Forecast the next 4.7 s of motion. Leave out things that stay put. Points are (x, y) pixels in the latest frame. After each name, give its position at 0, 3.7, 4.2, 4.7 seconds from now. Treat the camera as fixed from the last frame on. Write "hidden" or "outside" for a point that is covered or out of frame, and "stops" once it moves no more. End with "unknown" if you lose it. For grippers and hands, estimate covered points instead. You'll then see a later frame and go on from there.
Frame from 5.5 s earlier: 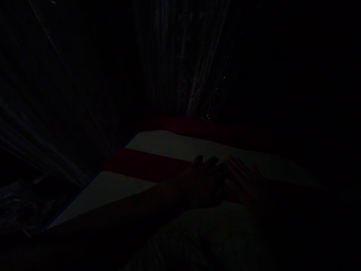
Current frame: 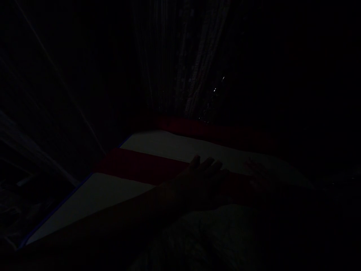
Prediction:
folded red cloth strip: (191, 177) (193, 178) (192, 178) (194, 184)

